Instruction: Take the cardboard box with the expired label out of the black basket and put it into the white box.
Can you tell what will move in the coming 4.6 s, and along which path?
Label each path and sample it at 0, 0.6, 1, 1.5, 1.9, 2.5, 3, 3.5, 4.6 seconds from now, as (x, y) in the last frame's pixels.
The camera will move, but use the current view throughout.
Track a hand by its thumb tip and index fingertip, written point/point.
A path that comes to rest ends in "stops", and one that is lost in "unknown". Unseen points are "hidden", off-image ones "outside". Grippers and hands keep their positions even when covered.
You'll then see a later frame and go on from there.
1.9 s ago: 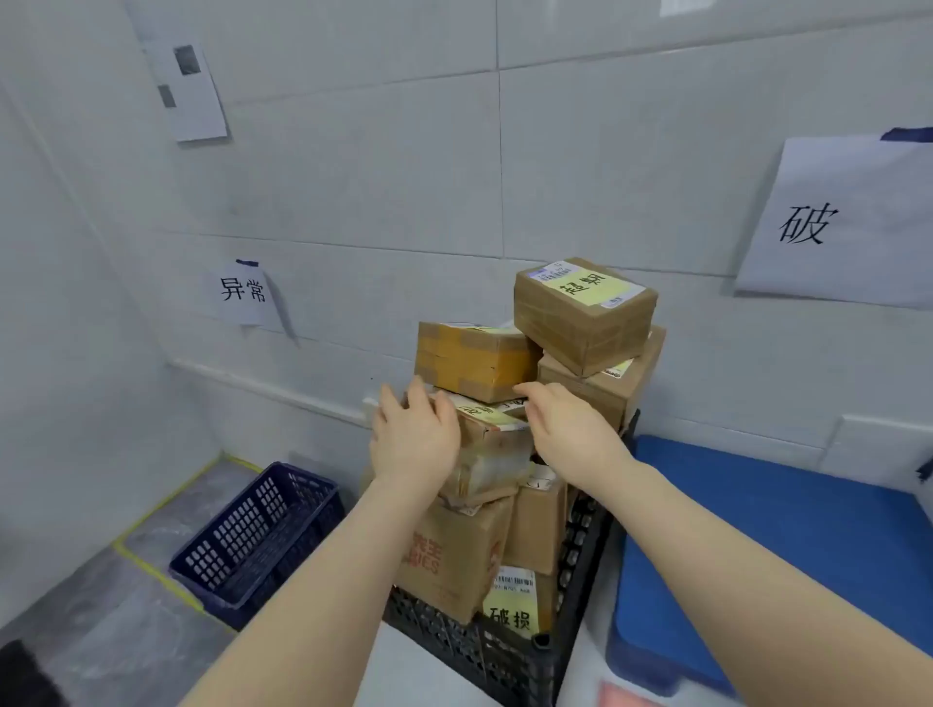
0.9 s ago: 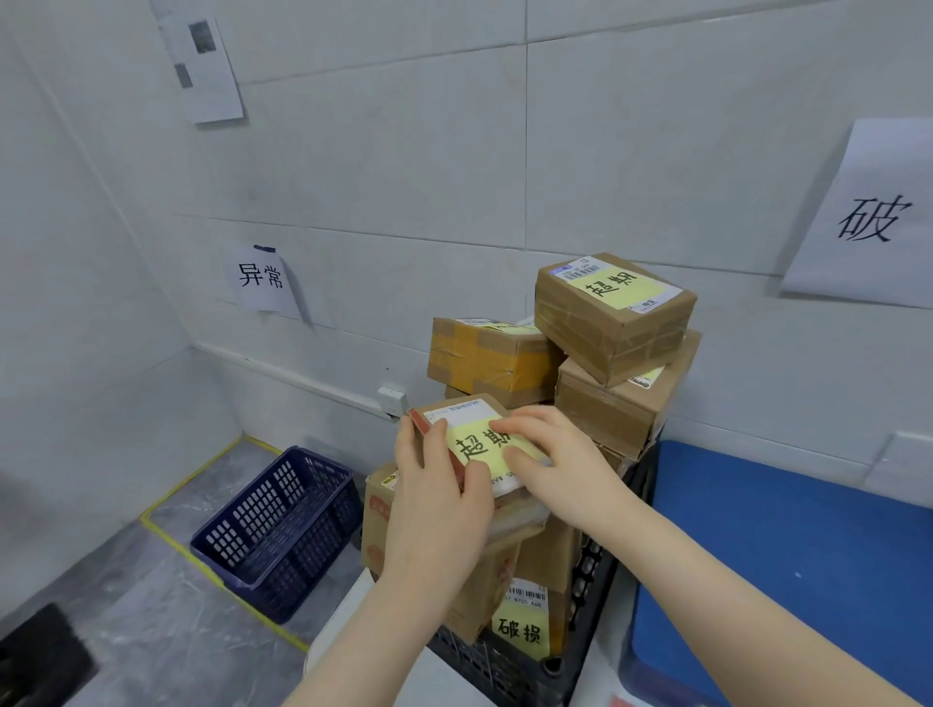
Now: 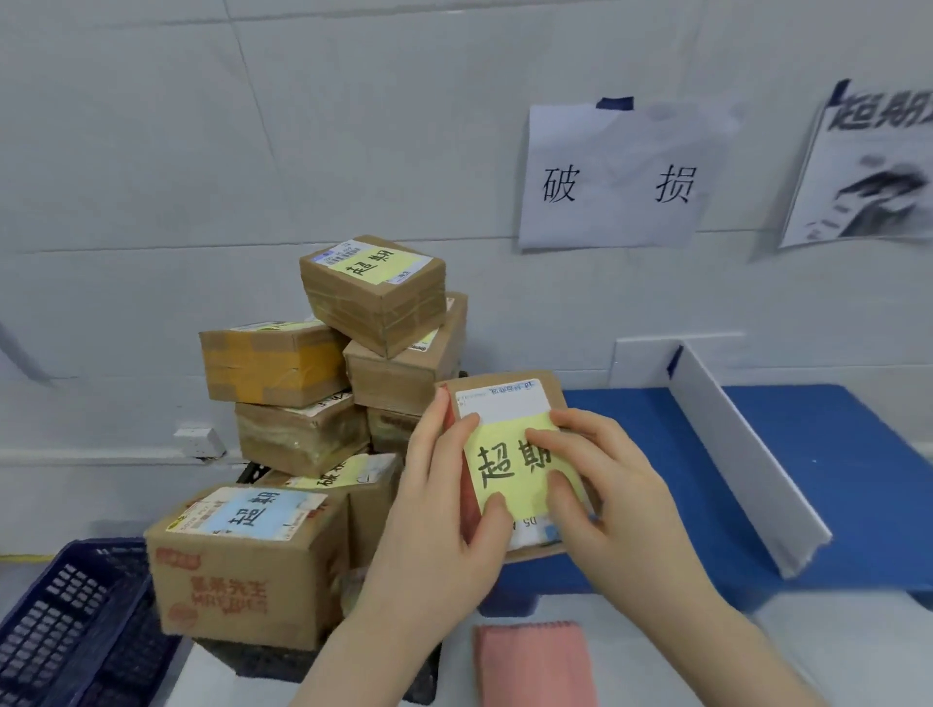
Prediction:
red-sided cardboard box with yellow label: (510, 466) (927, 500) outside outside outside (854, 377) (768, 413) (743, 398) (734, 387)
left hand: (502, 490)/(484, 410) outside/(881, 430) outside outside outside (864, 381)/(828, 346) (763, 410)/(748, 387) (739, 379)/(723, 370) (699, 385)/(670, 379)
right hand: (559, 475)/(528, 434) outside/(915, 461) outside outside outside (872, 389)/(852, 367) (793, 415)/(774, 402) (754, 394)/(737, 381) (736, 352)/(713, 336)

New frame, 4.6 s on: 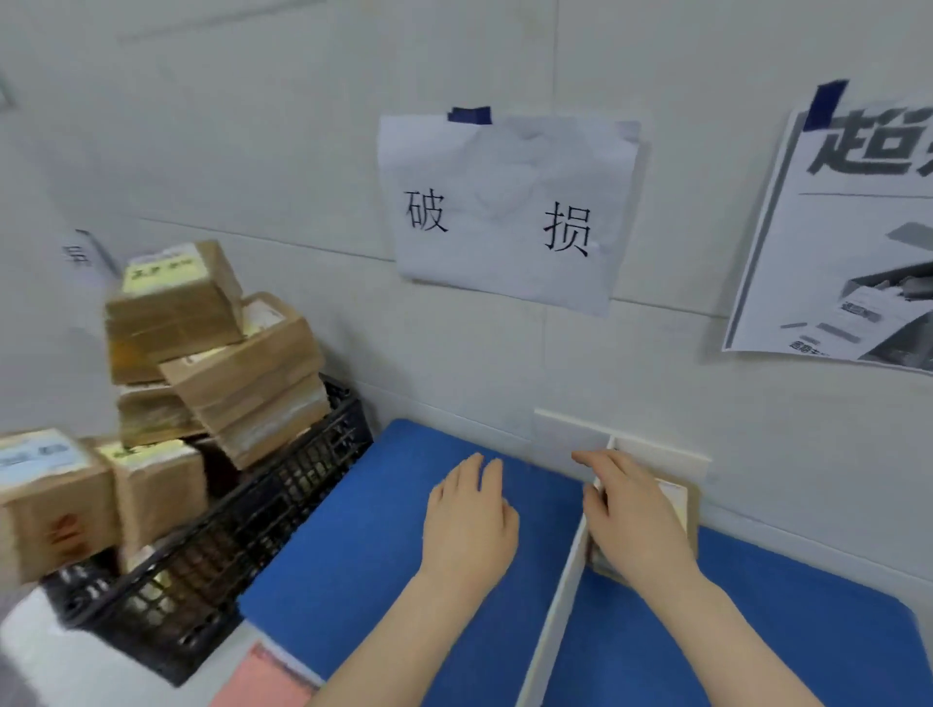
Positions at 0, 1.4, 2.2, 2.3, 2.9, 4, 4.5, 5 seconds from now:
small cardboard box with yellow label and barcode: hidden (182, 298) (131, 302) (140, 315) (381, 546) (738, 540) (787, 529) (781, 546)
left hand: (498, 507)/(495, 484) (129, 281)/(139, 258) (58, 340)/(70, 278) (62, 362)/(75, 292) (300, 664)/(299, 535) (735, 625)/(729, 524) (786, 568)/(773, 507) (775, 578)/(766, 528)
right hand: (591, 484)/(573, 450) (181, 271)/(177, 254) (102, 318)/(106, 280) (100, 339)/(110, 296) (375, 634)/(383, 548) (822, 602)/(788, 539) (853, 561)/(825, 523) (817, 573)/(807, 541)

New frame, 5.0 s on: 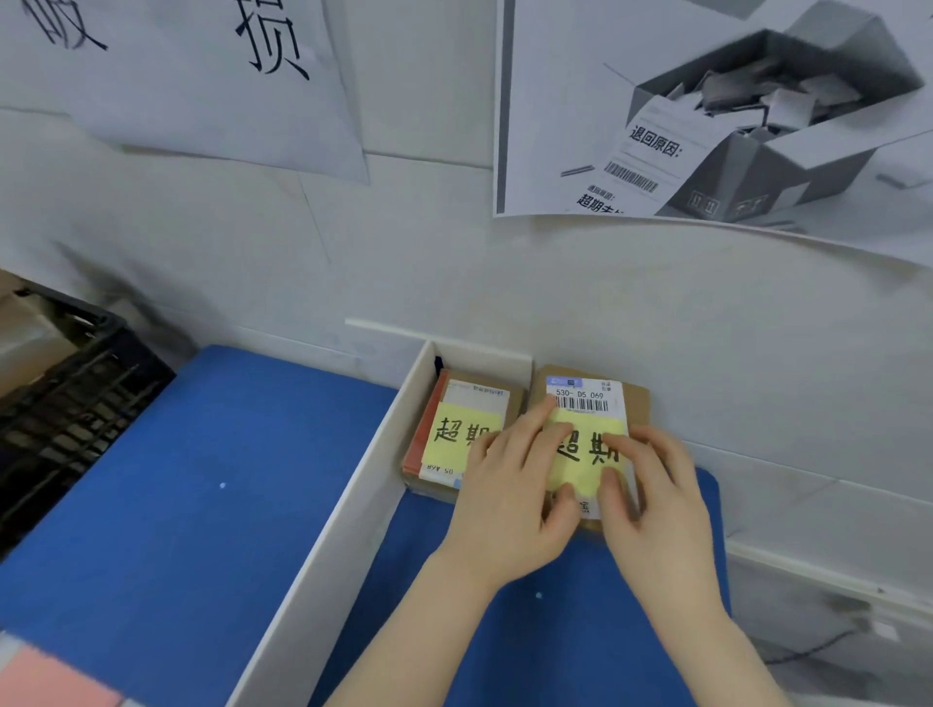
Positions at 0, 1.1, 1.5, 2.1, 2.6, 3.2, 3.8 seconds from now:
small cardboard box with yellow label and barcode: (589, 445) (559, 462) stops
left hand: (563, 487)/(565, 431) (299, 512)/(291, 452) outside outside outside outside outside
right hand: (609, 474)/(603, 440) (429, 465)/(419, 421) outside outside outside outside outside

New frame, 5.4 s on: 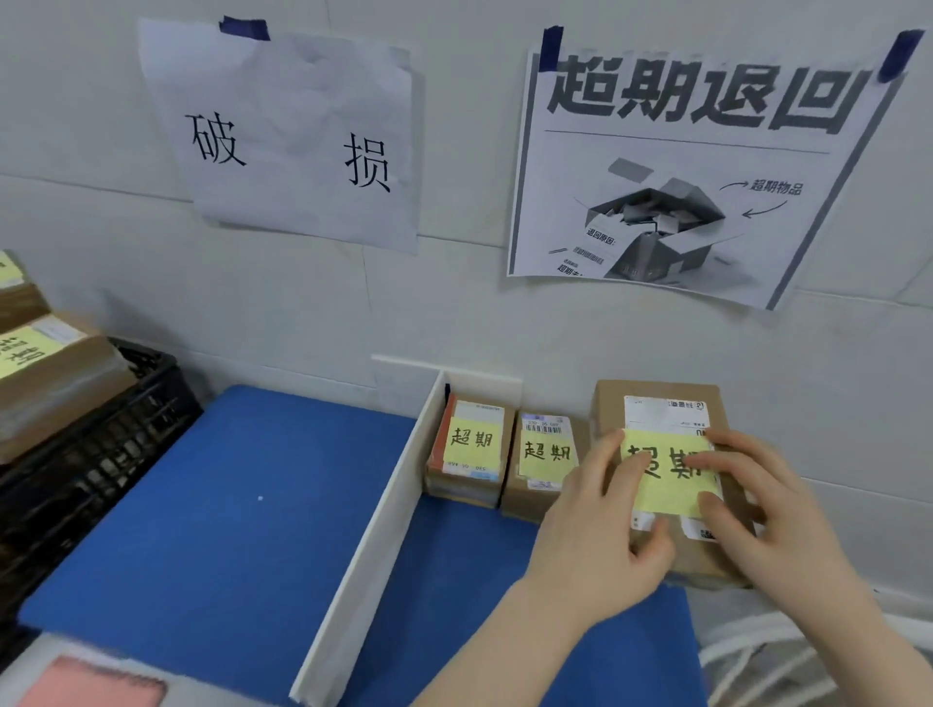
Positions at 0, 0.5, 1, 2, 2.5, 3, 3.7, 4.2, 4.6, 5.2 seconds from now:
larger cardboard box with yellow label: (668, 478) (647, 474) (639, 485) (638, 493) stops
left hand: (664, 518)/(646, 446) (646, 498)/(629, 455) (630, 502)/(621, 465) (475, 516)/(473, 467) outside outside outside outside outside outside
right hand: (701, 497)/(684, 471) (668, 492)/(650, 461) (653, 499)/(639, 466) (517, 459)/(501, 415) outside outside outside outside outside outside

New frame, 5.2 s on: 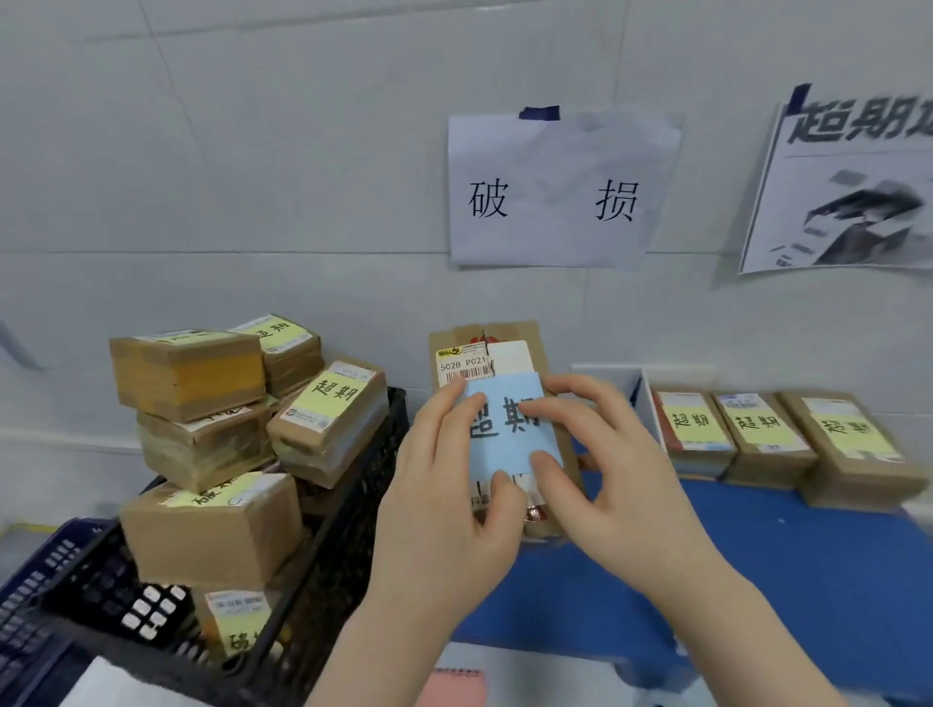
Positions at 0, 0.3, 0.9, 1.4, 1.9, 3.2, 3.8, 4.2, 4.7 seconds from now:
red-printed cardboard box with blue label: (500, 430) (820, 434) (919, 430) (840, 498) (800, 498) (858, 465) stops
narrow taped cardboard box with yellow label: (329, 420) (329, 420) (329, 420) (329, 420) (329, 420) (329, 420) (329, 420) (345, 406) (352, 407)
left hand: (505, 472)/(478, 387) (802, 482)/(745, 386) (894, 476)/(845, 400) (816, 516)/(792, 470) (758, 506)/(739, 468) (508, 543)/(484, 515) (290, 434)/(281, 395) (319, 411)/(322, 386) (325, 419)/(338, 381)
right hand: (541, 455)/(524, 404) (851, 462)/(802, 409) (924, 463)/(888, 418) (825, 517)/(809, 489) (774, 524)/(759, 494) (552, 490)/(524, 456) (363, 452)/(356, 424) (343, 414)/(349, 388) (348, 422)/(351, 391)

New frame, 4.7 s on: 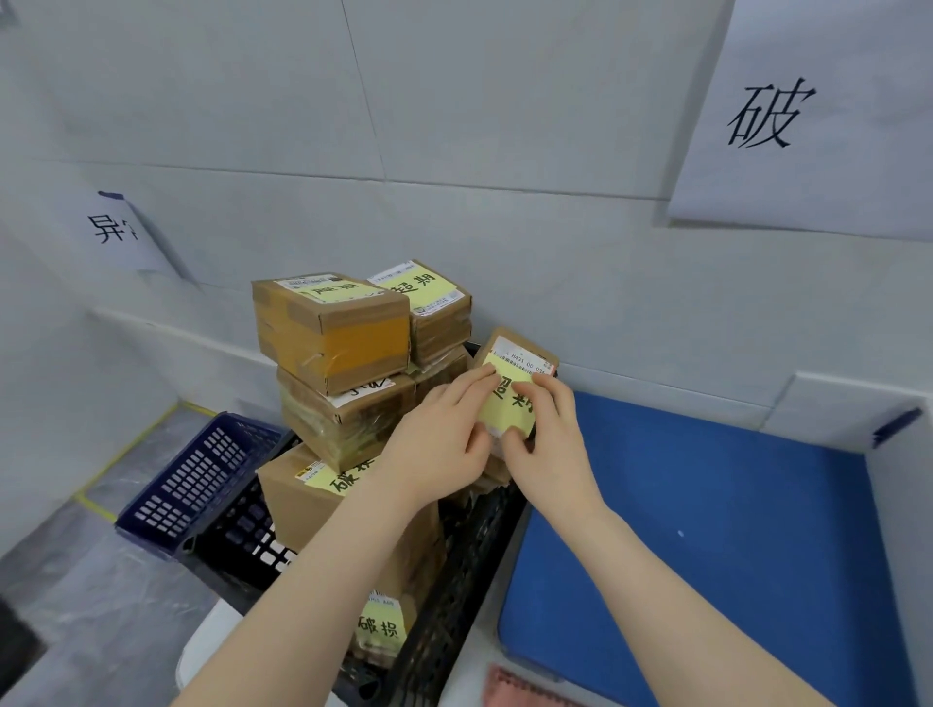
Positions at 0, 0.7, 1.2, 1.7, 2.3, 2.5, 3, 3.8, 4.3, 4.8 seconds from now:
narrow taped cardboard box with yellow label: (510, 401) (688, 523) outside outside outside outside outside outside outside hidden
left hand: (484, 420)/(501, 369) (720, 618)/(696, 503) outside unknown
right hand: (510, 425)/(515, 382) (755, 619)/(720, 506) outside unknown

